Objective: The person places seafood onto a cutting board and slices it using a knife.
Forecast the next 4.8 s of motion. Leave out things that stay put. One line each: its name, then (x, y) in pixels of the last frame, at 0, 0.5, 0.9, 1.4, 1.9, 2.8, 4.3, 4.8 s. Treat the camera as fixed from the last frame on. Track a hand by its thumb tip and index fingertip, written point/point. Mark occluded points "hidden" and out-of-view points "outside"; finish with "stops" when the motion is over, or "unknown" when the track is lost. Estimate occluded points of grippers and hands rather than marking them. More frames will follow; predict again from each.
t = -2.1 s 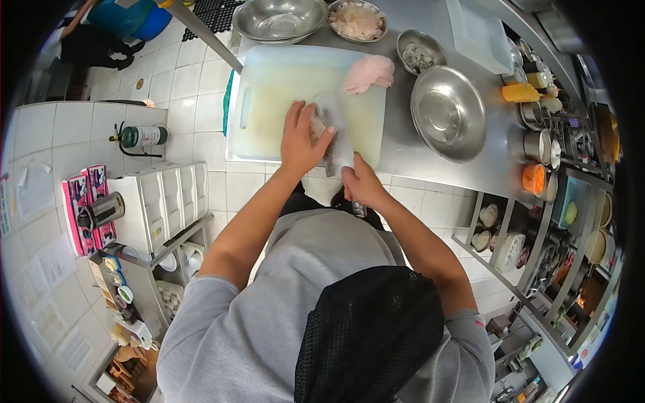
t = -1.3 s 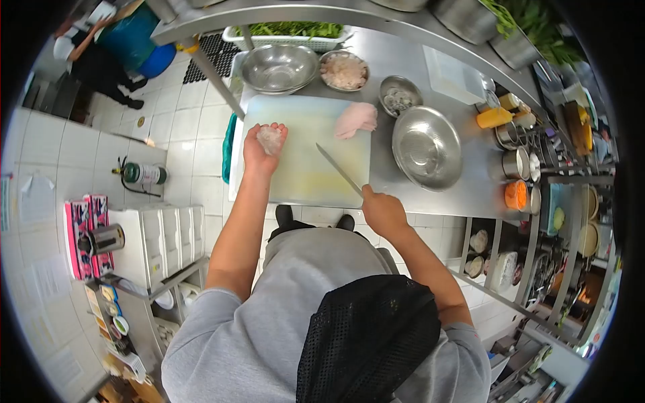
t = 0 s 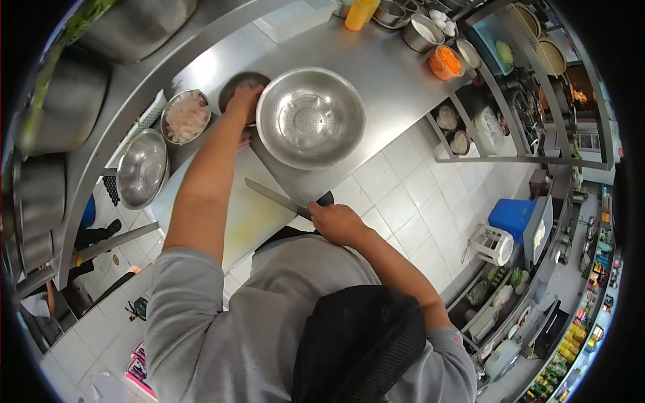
steel cleaver: (285, 203) (288, 204) (288, 202) (291, 204) (300, 207) (284, 207) (270, 216) (256, 227)
pile of gray raw shrimp: (240, 95) (229, 100) (187, 204) (187, 223) stops
small portion of gray shrimp: hidden hidden (246, 108) (246, 108) (242, 145) (240, 214) (239, 221) (239, 221)
left hand: (261, 106)/(264, 90) (233, 102)/(228, 93) (190, 205)/(184, 199) (225, 127)/(222, 117) (239, 102)/(234, 94) (244, 221)/(235, 209) (255, 226)/(229, 210) (248, 231)/(227, 219)
right hand: (315, 218)/(316, 211) (316, 214)/(313, 205) (315, 211)/(314, 200) (321, 213)/(319, 202) (331, 219)/(332, 211) (294, 212)/(303, 212) (279, 222)/(287, 221) (271, 232)/(279, 223)

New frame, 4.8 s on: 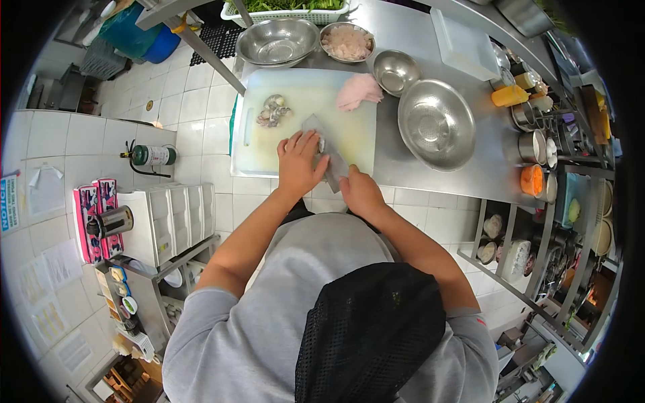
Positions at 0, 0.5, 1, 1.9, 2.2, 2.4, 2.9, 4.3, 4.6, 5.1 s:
steel cleaver: (332, 161) (356, 157) (347, 157) (337, 148) (329, 149) (332, 147) (327, 147) (321, 148) (329, 160) (326, 160)
left hand: (327, 156)/(319, 133) (300, 139)/(299, 129) (324, 148)/(323, 139) (319, 150)/(319, 144) (319, 152)/(320, 146) (317, 154)/(319, 146) (315, 156)/(316, 147) (312, 162)/(316, 153) (310, 163)/(312, 155) (308, 163)/(310, 156)
right hand: (341, 175)/(351, 175) (369, 177)/(377, 175) (367, 182)/(370, 175) (360, 169)/(359, 163) (354, 175)/(354, 170) (356, 168)/(356, 162) (353, 169)/(353, 163) (347, 167)/(346, 160) (359, 180)/(357, 173) (355, 180)/(355, 171)

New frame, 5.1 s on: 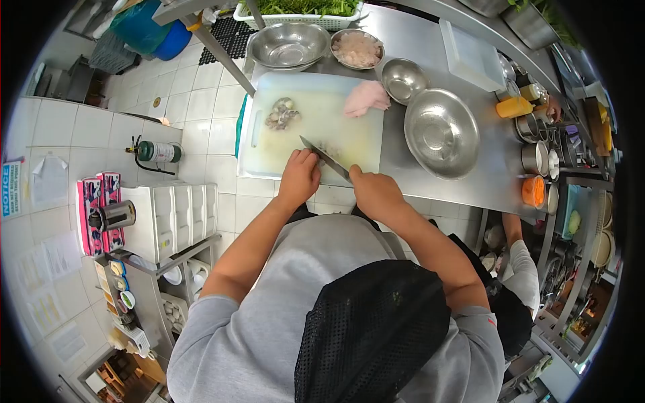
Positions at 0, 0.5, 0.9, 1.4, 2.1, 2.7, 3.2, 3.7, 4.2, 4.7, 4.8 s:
steel cleaver: (333, 164) (331, 166) (331, 158) (321, 157) (324, 164) (333, 152) (353, 164) (367, 174) (380, 173) (373, 167) (374, 165)
left hand: (315, 166)/(317, 160) (314, 166)/(316, 159) (311, 166)/(313, 156) (311, 166)/(312, 159) (308, 169)/(309, 160) (314, 164)/(315, 160) (321, 137)/(317, 121) (328, 136)/(328, 120) (346, 149)/(340, 139) (343, 156)/(347, 135) (341, 156)/(346, 134)
right hand: (360, 185)/(360, 177) (359, 187)/(358, 180) (356, 175)/(360, 169) (348, 169)/(350, 163) (354, 179)/(353, 172) (369, 172)/(368, 166) (372, 178)/(376, 170) (392, 196)/(401, 189) (391, 195)/(398, 190) (386, 195)/(391, 184) (386, 194)/(391, 184)

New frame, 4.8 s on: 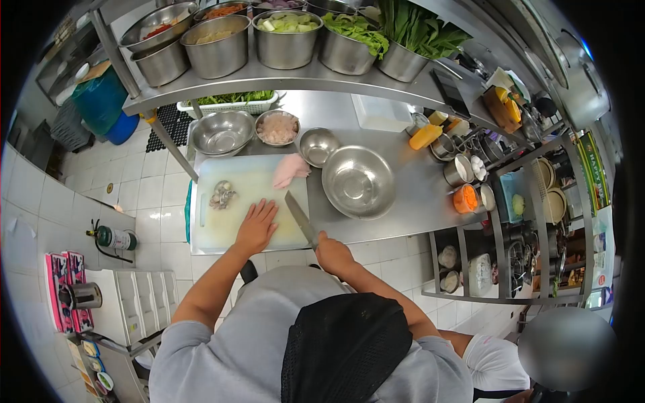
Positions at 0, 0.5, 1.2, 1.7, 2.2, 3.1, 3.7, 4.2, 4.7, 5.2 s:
steel cleaver: (304, 225) (303, 224) (303, 222) (302, 222) (302, 223) (308, 224) (299, 217) (297, 219) (298, 220) (293, 217)
left hand: (276, 223)/(276, 204) (273, 224)/(272, 206) (276, 220)/(275, 206) (271, 224)/(266, 205) (268, 226)/(259, 205) (274, 224)/(257, 202) (238, 203)/(229, 179) (235, 193)/(232, 181) stops
right hand: (320, 246)/(324, 237) (317, 245)/(321, 237) (319, 242)/(317, 236) (319, 244)/(320, 238) (314, 246)/(316, 231) (318, 240)/(321, 231) (312, 239)/(316, 229) (310, 242)/(315, 233) (311, 241)/(314, 232) (307, 242)/(309, 234)

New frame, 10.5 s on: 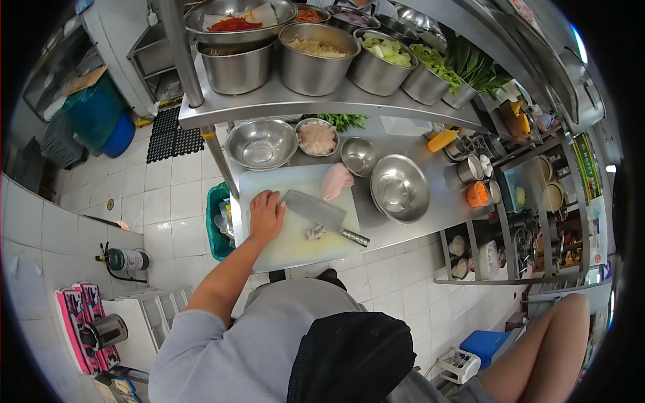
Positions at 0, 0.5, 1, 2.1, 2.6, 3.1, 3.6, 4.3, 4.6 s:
steel cleaver: (324, 215) (324, 215) (324, 215) (356, 222) (356, 219) (357, 223) (357, 230) stops

